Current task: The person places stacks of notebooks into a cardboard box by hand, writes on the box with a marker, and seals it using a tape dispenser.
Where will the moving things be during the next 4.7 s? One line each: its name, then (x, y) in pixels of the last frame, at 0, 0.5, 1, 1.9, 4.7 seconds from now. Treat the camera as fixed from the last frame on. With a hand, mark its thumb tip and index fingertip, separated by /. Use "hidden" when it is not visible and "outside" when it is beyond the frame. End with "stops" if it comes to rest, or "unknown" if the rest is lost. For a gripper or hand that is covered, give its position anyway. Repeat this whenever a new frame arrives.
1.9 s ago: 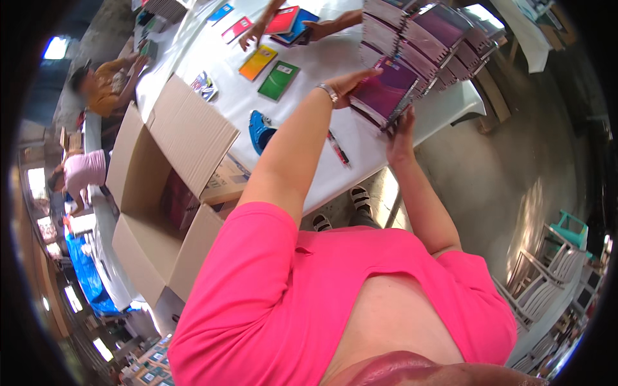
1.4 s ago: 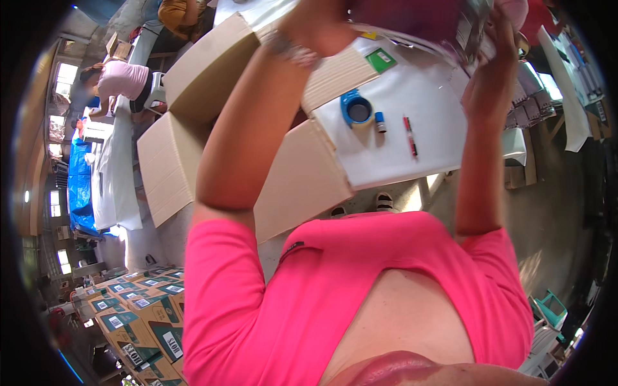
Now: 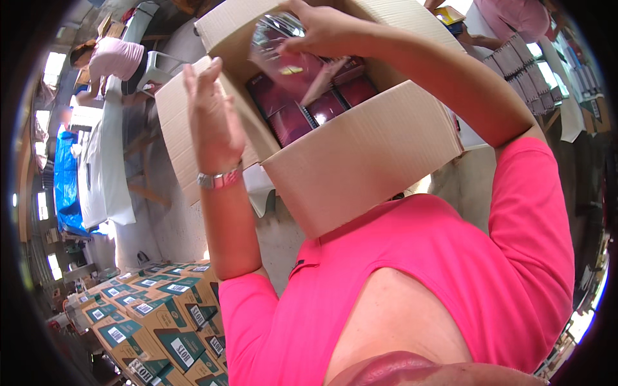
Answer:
stack of purple notebook packs: (295, 63) (339, 81) hidden hidden hidden
stack of purple notebook packs: (507, 81) (507, 81) (507, 81) (496, 70) hidden
left hand: (214, 66)/(206, 58) (344, 96)/(348, 90) (475, 22)/(461, 30) (528, 56)/(528, 68) (511, 28)/(506, 45)
right hand: (283, 49)/(289, 13) (387, 56)/(371, 43) (552, 112)/(543, 107) (539, 97)/(533, 91) (528, 61)/(511, 54)

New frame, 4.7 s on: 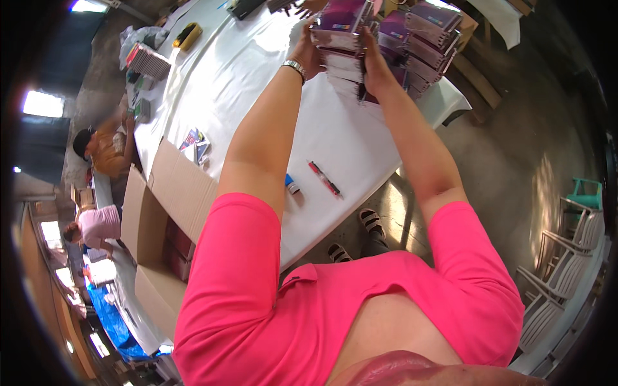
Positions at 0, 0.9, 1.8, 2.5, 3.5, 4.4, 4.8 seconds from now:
stack of purple notebook packs: (341, 31) (136, 305) (145, 283) (195, 228) hidden hidden hidden
purple notebook pack: hidden hidden hidden (387, 89) (393, 91) (165, 240) (198, 223)
purple notebook pack: hidden hidden hidden hidden hidden (305, 210) (363, 136)
left hand: (311, 16)/(338, 34) (140, 336)/(133, 304) (129, 283)/(130, 265) (201, 211)/(195, 200) (214, 242)/(210, 241) (139, 219)/(146, 214) (220, 229)/(196, 205)
right hand: (365, 31)/(353, 37) (142, 231)/(134, 203) (131, 283)/(124, 246) (390, 62)/(406, 59) (395, 84)/(404, 97) (174, 261)/(171, 245) (314, 91)/(322, 79)

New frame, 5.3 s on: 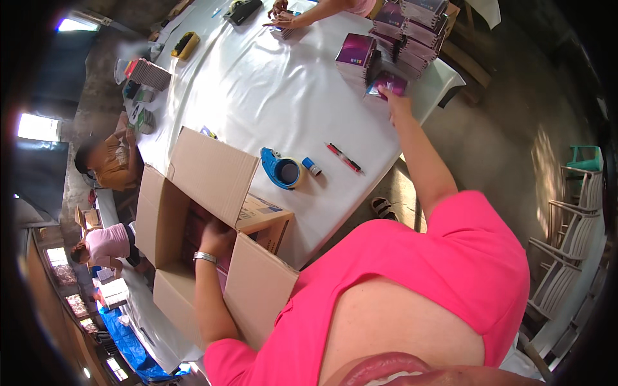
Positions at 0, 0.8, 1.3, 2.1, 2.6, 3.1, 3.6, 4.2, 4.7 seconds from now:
purple notebook pack: (388, 87) (187, 276) (193, 264) hidden hidden hidden hidden hidden hidden
purple notebook pack: (355, 51) (346, 53) (227, 120) (195, 233) (173, 267) hidden hidden hidden hidden
purple notebook pack: hidden hidden (324, 92) (365, 60) (327, 80) (172, 233) (200, 219) hidden hidden
purple notebook pack: hidden hidden hidden (427, 3) (423, 3) (418, 3) (413, 3) (375, 39) (186, 272)
left hand: (228, 226)/(218, 212) (167, 278)/(149, 274) (208, 264)/(177, 251) (206, 256)/(178, 233) (196, 226)/(184, 202) (206, 238)/(161, 219) (217, 224)/(188, 206) (258, 99)/(258, 85) (157, 274)/(163, 254)
right hand: (381, 86)/(393, 96) (344, 55)/(372, 57) (259, 106)/(265, 72) (356, 65)/(376, 73) (328, 72)/(336, 69) (183, 228)/(178, 208) (399, 5)/(423, 8) (393, 42)/(400, 36) (423, 20)/(452, 35)

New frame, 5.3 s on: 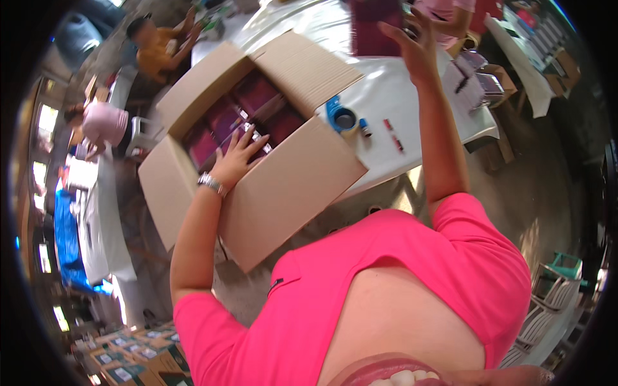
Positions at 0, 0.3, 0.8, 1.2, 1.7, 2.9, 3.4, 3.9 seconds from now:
purple notebook pack: (239, 147) (221, 176) hidden hidden hidden hidden hidden hidden
purple notebook pack: (377, 27) (242, 135) (242, 150) (242, 154) hidden hidden (243, 157) hidden
purple notebook pack: (490, 87) (490, 87) (487, 85) (473, 90) (278, 117) hidden (277, 122) (277, 122)
purple notebook pack: hidden hidden hidden hidden (477, 55) (314, 71) (192, 132) (183, 143)
purple notebook pack: hidden hidden hidden hidden hidden (483, 63) (396, 31) (216, 110)
left hand: (264, 163)/(262, 138) (223, 179)/(222, 159) (248, 165)/(243, 144) (259, 165)/(248, 135) (254, 136)/(239, 106) (267, 61)/(258, 54) (214, 133)/(195, 121) (226, 132)/(214, 113)
right hand: (383, 27)/(406, 9) (253, 131)/(265, 114) (475, 67)/(486, 78) (473, 91)/(476, 92) (274, 122)/(280, 115) (481, 64)/(492, 83) (416, 38)/(410, 32) (418, 42)/(416, 43)

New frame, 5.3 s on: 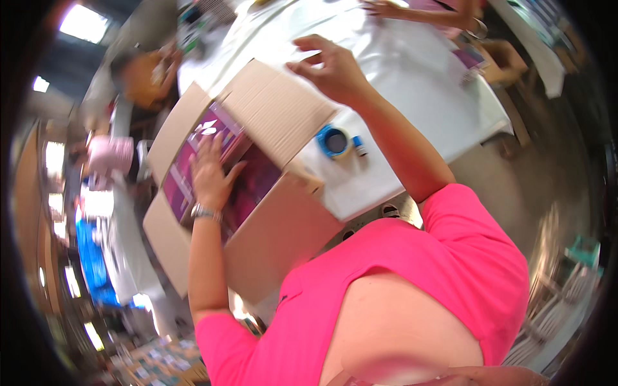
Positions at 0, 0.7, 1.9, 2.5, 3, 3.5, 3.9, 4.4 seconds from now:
open cardboard box: (230, 174) (230, 174) (230, 174) (230, 174) (230, 174) (227, 192) (247, 193) (247, 196)
red and black marker: (393, 150) (393, 150) (393, 150) (388, 118) (382, 87) (234, 112) (144, 148) (148, 152)
purple notebook pack: (468, 58) (428, 59) (206, 225) (202, 234) stops
purple notebook pack: hidden (470, 67) (471, 126) (225, 205) stops
left hand: (240, 162)/(217, 135) (251, 124)/(226, 99) (211, 241)/(204, 237) (221, 239)/(199, 210) (129, 176)/(143, 177) (138, 200)/(156, 170) (185, 193)/(181, 190) (184, 195)/(181, 192)
right hand: (288, 67)/(298, 43) (435, 71)/(441, 68) (467, 124)/(485, 116) (316, 120)/(312, 120) (377, 88)/(384, 94) (86, 158)/(83, 147) (154, 173)/(158, 171) (160, 176)/(164, 173)

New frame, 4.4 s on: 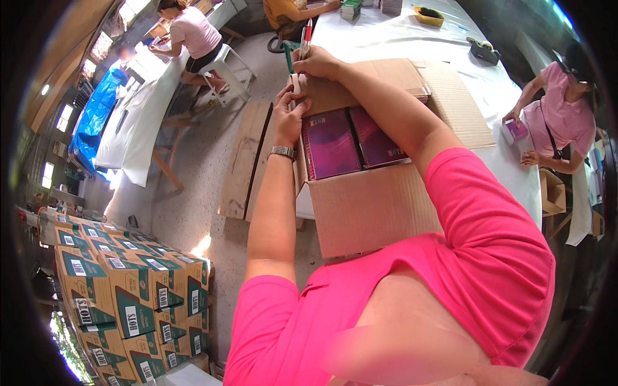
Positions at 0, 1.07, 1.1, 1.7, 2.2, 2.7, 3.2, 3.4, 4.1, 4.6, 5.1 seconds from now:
open cardboard box: (359, 150) (358, 148) (359, 148) (359, 147) (358, 148) (355, 149) (368, 142) (356, 138) (365, 146) (367, 147) (340, 127)
red and black marker: (306, 39) (305, 38) (306, 38) (312, 35) (308, 37) (305, 36) (469, 107) (507, 137) hidden hidden (470, 170)
blue glue stick: (458, 180) (458, 180) (458, 180) (458, 180) (458, 180) (458, 180) (458, 180) (458, 180) hidden hidden (448, 200)
left hand: (308, 101)/(305, 96) (308, 100)/(307, 94) (307, 100)/(306, 95) (308, 99)/(308, 93) (306, 99)/(307, 94) (306, 101)/(306, 94) (304, 91)/(306, 83) (293, 96)/(295, 88) (305, 98)/(304, 91) (310, 95)/(307, 91) (320, 43)/(288, 29)
right hand: (293, 68)/(299, 69) (294, 66)/(300, 67) (293, 66)/(299, 67) (297, 65)/(301, 67) (297, 65)/(302, 66) (297, 63)/(302, 62) (445, 30)/(442, 26) (496, 154)/(497, 150) (417, 22)/(412, 24) (320, 39)/(324, 33) (438, 205)/(445, 197)

